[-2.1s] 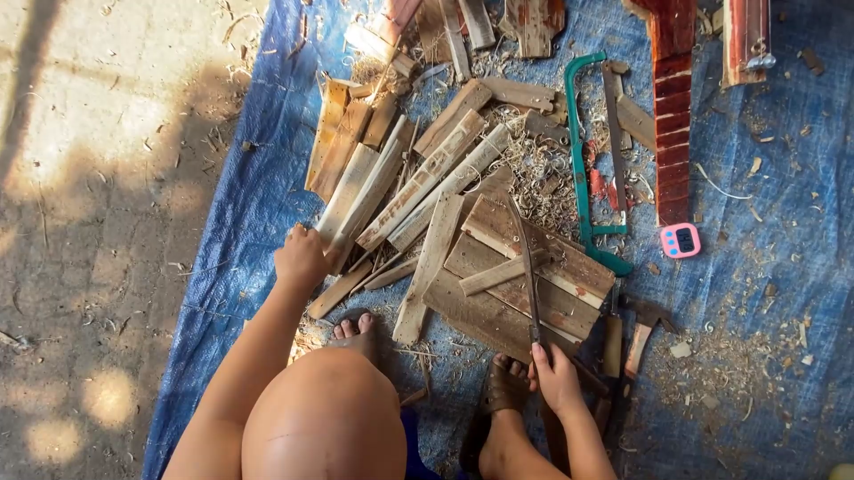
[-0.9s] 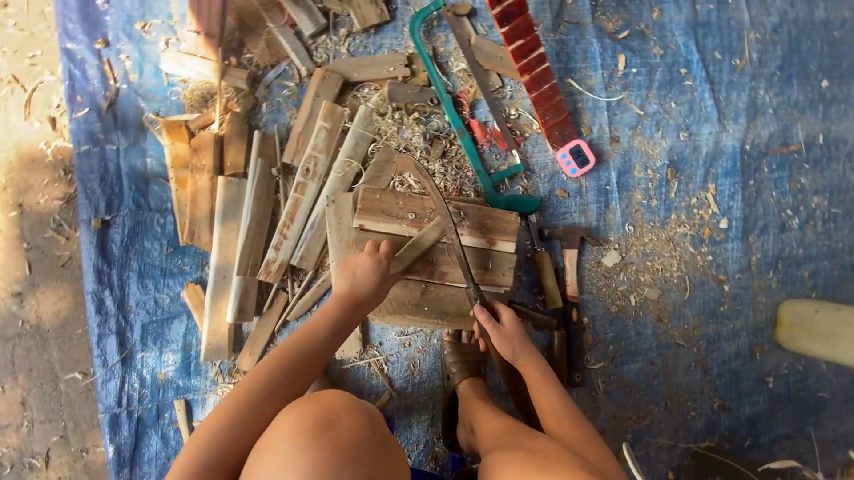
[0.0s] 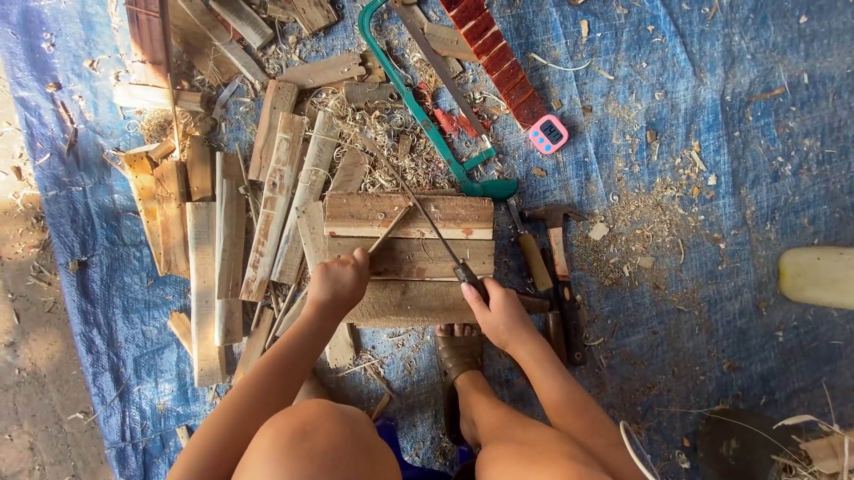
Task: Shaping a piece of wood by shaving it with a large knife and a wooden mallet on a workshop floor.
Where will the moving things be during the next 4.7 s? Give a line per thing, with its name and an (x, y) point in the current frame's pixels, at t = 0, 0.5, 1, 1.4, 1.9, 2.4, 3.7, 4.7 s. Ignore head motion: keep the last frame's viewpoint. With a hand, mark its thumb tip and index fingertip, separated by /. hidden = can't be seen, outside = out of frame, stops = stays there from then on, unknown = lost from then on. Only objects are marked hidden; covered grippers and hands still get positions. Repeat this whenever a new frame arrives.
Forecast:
large curved knife: (447, 249) (450, 259) (449, 257) (451, 266) (453, 237) (451, 266) stops
right hand: (468, 284)/(475, 302) (465, 291)/(472, 313) (469, 287)/(476, 303) (467, 294)/(466, 319) (470, 285)/(470, 295) (466, 298)/(471, 319) (463, 296)/(472, 311) (463, 301)/(470, 322)

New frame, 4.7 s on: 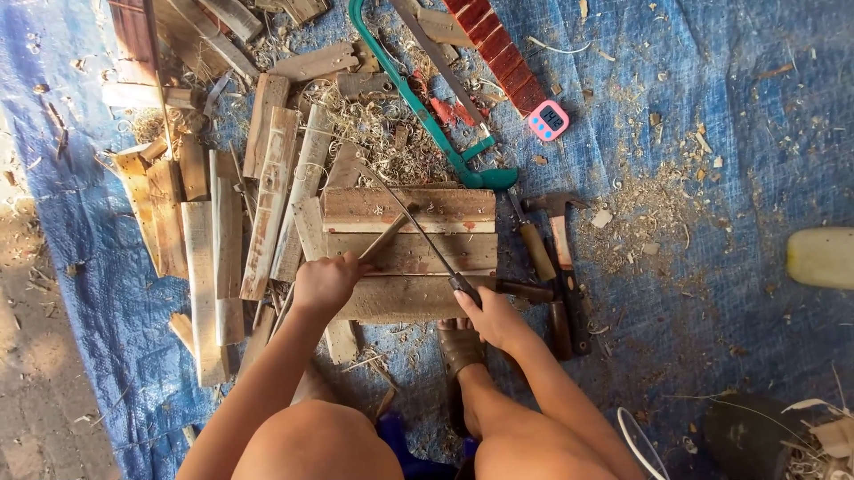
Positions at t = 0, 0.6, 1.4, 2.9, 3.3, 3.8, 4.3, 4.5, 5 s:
left hand: (365, 270)/(344, 273) (356, 267)/(345, 272) (358, 267)/(341, 270) (362, 265)/(341, 270) (365, 267)/(344, 273) (377, 275)/(360, 285) (386, 274)/(368, 289) (370, 275)/(358, 283) (369, 274)/(357, 281)
right hand: (460, 292)/(468, 312) (458, 279)/(465, 290) (461, 286)/(466, 311) (467, 294)/(471, 318) (466, 293)/(478, 308) (462, 297)/(485, 302) (459, 294)/(477, 303) (464, 295)/(471, 315) (468, 292)/(476, 292)

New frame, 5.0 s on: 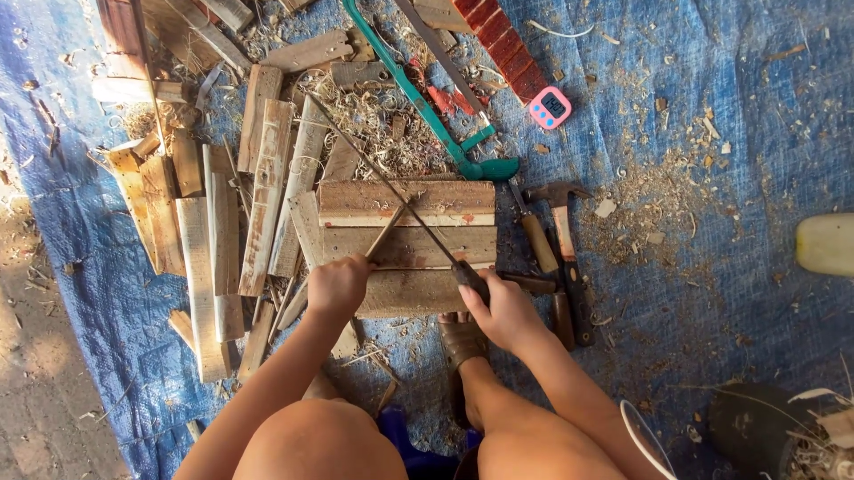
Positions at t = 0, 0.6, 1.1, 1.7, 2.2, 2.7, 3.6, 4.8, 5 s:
large curved knife: (435, 240) (444, 251) (450, 251) (455, 256) (455, 257) (456, 258) (455, 252) (443, 235) (446, 225)
short flat wooden strip: (382, 235) (377, 230) (379, 229) (381, 228) (382, 227) (386, 227) (388, 223) (386, 220) (386, 216)
left hand: (366, 269)/(354, 276) (360, 263)/(352, 269) (366, 261)/(350, 267) (371, 255)/(351, 262) (371, 255)/(352, 261) (373, 253)/(354, 259) stops
right hand: (464, 286)/(474, 286) (465, 288)/(473, 310) (472, 284)/(476, 309) (476, 282)/(474, 307) (477, 281)/(473, 310) (478, 285)/(472, 312) (472, 283)/(473, 306) (466, 276)/(472, 287) (470, 275)/(477, 267)

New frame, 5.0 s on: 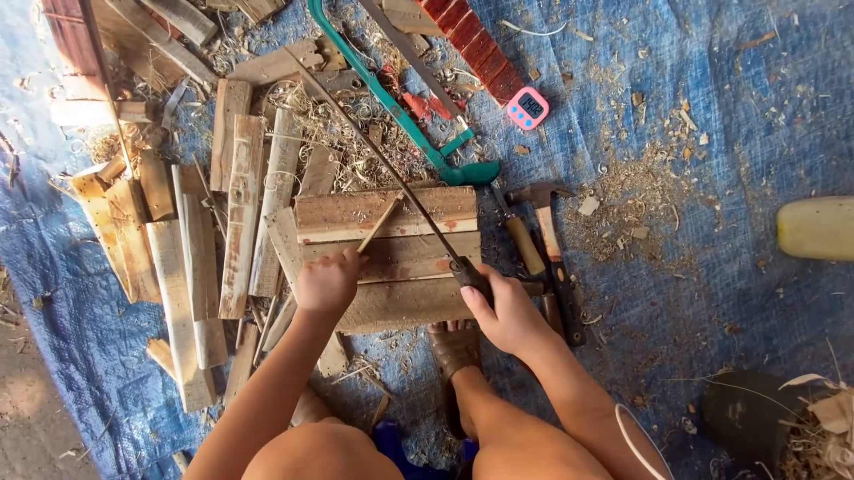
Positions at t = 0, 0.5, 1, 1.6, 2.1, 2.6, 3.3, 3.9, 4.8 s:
large curved knife: (438, 235) (443, 254) (440, 250) (440, 256) (426, 235) (434, 254) (423, 240) (437, 255) (431, 254)
right hand: (465, 284)/(471, 274) (462, 283)/(467, 309) (460, 277)/(470, 297) (459, 279)/(460, 308) (450, 286)/(455, 282) (449, 286)/(458, 301) (444, 277)/(458, 295) (452, 288)/(463, 311) (451, 289)/(465, 310)

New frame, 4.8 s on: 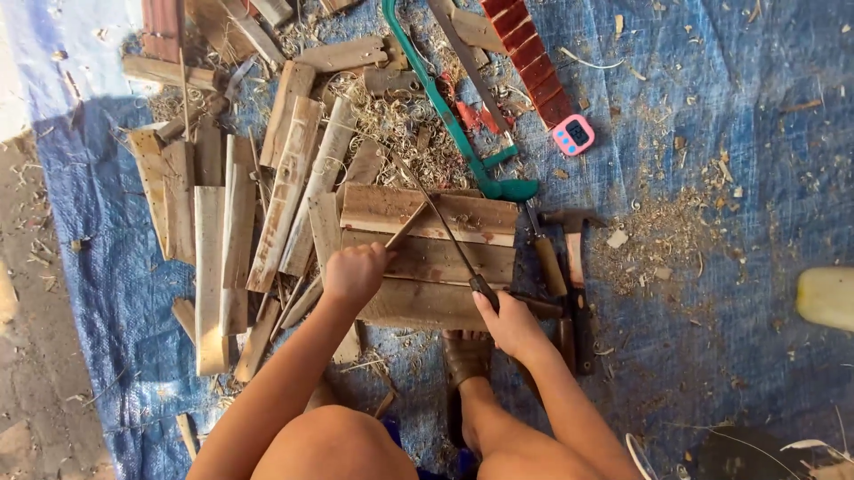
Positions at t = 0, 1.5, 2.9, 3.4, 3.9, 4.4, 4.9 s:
large curved knife: (463, 257) (467, 239) (469, 262) (462, 232) (471, 261) (476, 238) (469, 262)
left hand: (389, 257)/(369, 265) (381, 255)/(365, 263) (378, 264)/(358, 269) (376, 263)/(356, 269) stops
right hand: (479, 294)/(487, 317) (486, 283)/(490, 296) (484, 293)/(487, 318) (483, 288)/(489, 294) (485, 290)/(489, 320) (493, 286)/(493, 308) (482, 291)/(487, 320)

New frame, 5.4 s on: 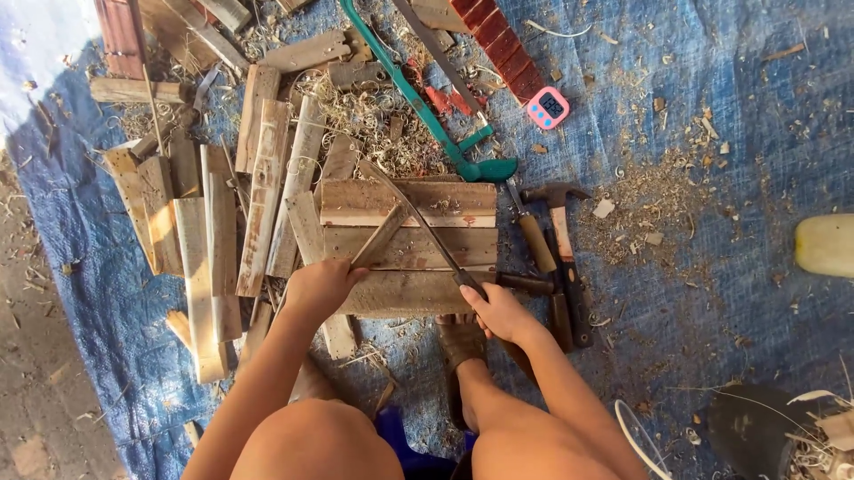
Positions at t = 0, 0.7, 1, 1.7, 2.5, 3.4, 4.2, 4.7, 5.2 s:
large curved knife: (447, 256) (458, 258) (454, 253) (451, 254) (449, 254) (447, 256) (470, 257) (487, 258) (497, 267)
short flat wooden strip: (378, 239) (381, 235) (379, 232) (374, 231) (368, 223) (366, 228) (352, 249) (351, 260) (346, 258)
left hand: (361, 271)/(343, 279) (362, 269)/(341, 279) (362, 268)/(346, 276) (336, 264)/(335, 257) (348, 235)/(343, 240) (353, 263)/(333, 256) (350, 279)/(339, 276) (347, 300)/(339, 287) (342, 297)/(336, 288)
right hand: (467, 287)/(474, 313) (475, 285)/(487, 306) (474, 289)/(479, 304) (473, 288)/(477, 308) (465, 284)/(474, 306) (465, 286)/(474, 311) (483, 294)/(490, 316) (504, 289)/(509, 305) (521, 301)/(524, 324)

